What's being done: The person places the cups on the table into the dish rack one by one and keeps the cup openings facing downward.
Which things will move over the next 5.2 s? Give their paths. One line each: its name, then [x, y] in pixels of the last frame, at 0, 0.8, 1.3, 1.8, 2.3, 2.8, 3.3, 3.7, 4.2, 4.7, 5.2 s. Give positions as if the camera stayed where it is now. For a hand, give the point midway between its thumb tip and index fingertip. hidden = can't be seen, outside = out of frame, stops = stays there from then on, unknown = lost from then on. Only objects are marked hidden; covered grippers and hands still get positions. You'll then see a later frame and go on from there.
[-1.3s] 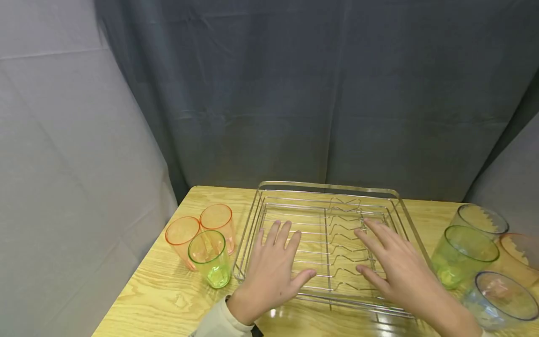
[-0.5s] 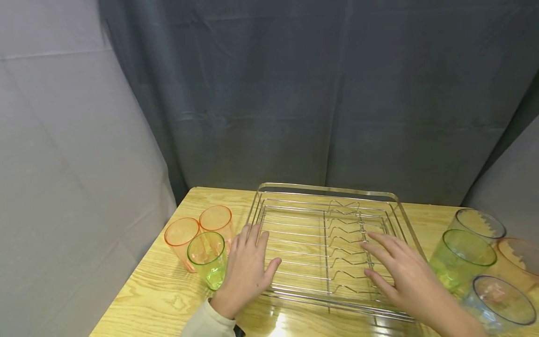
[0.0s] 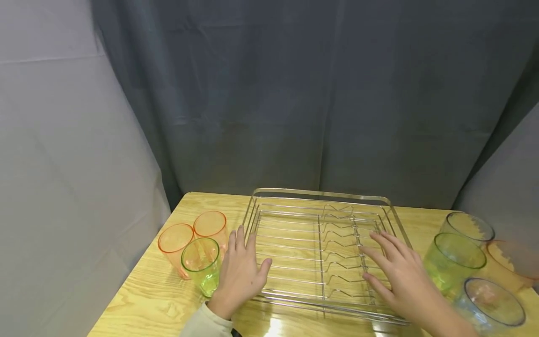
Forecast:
green plastic cup: [452, 263] [452, 263] [452, 263] [452, 263] [452, 263] [452, 263] [452, 263] [452, 263] [452, 263] [438, 261] [439, 262]
left hand: [271, 243] [264, 240] [258, 240] stops
right hand: [365, 259] [376, 267] [377, 266] [383, 262] [407, 257] [432, 250] [453, 244] [462, 240] [450, 241] [447, 244] [441, 247]

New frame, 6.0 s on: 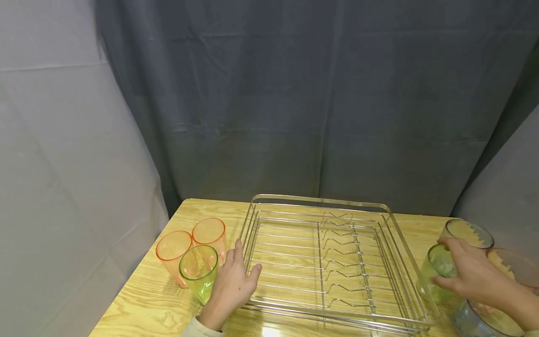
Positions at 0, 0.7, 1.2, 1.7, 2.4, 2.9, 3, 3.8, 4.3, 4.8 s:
green plastic cup: [441, 273] [447, 270] [455, 265] [458, 259] [460, 253] [443, 251] [438, 250] [406, 253] [387, 256] [360, 265]
right hand: [435, 256] [439, 250] [451, 246] [458, 238] [459, 228] [445, 231] [441, 233] [421, 242] [409, 245] [387, 251]

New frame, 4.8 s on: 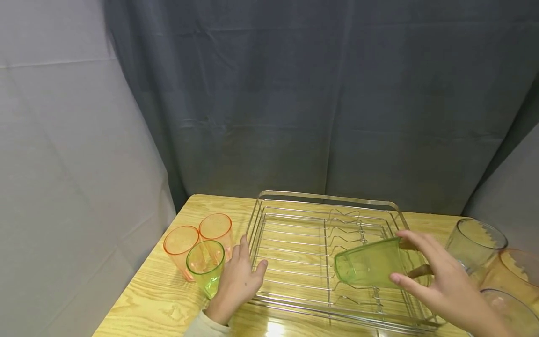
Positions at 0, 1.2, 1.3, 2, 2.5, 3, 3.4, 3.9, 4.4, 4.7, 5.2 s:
green plastic cup: [373, 263] [372, 264] [369, 263] [341, 266] [335, 266] [336, 272] [325, 263] [310, 261] [298, 261] [294, 259] [286, 250]
left hand: [263, 245] [272, 242] [280, 244] [324, 270] [322, 271] [324, 275] [317, 267] [305, 263] [297, 262] [293, 258] [288, 243]
right hand: [395, 250] [399, 249] [395, 247] [370, 247] [365, 245] [369, 247] [373, 247] [404, 259] [424, 261] stops

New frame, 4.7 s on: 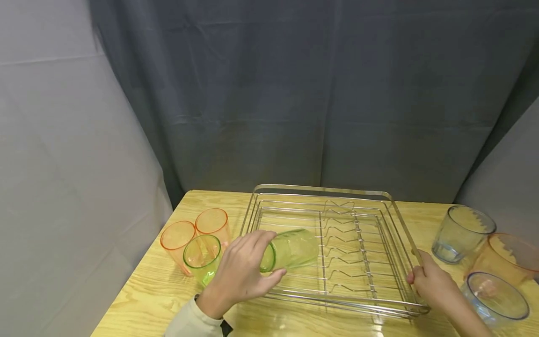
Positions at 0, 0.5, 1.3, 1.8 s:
green plastic cup: [289, 251] [281, 242] [274, 214] [271, 204]
left hand: [288, 250] [283, 235] [278, 200] [276, 189]

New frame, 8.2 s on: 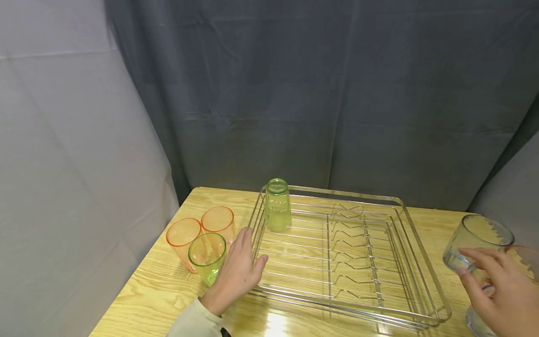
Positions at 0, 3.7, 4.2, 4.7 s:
orange plastic cup: [521, 261] hidden hidden [453, 262]

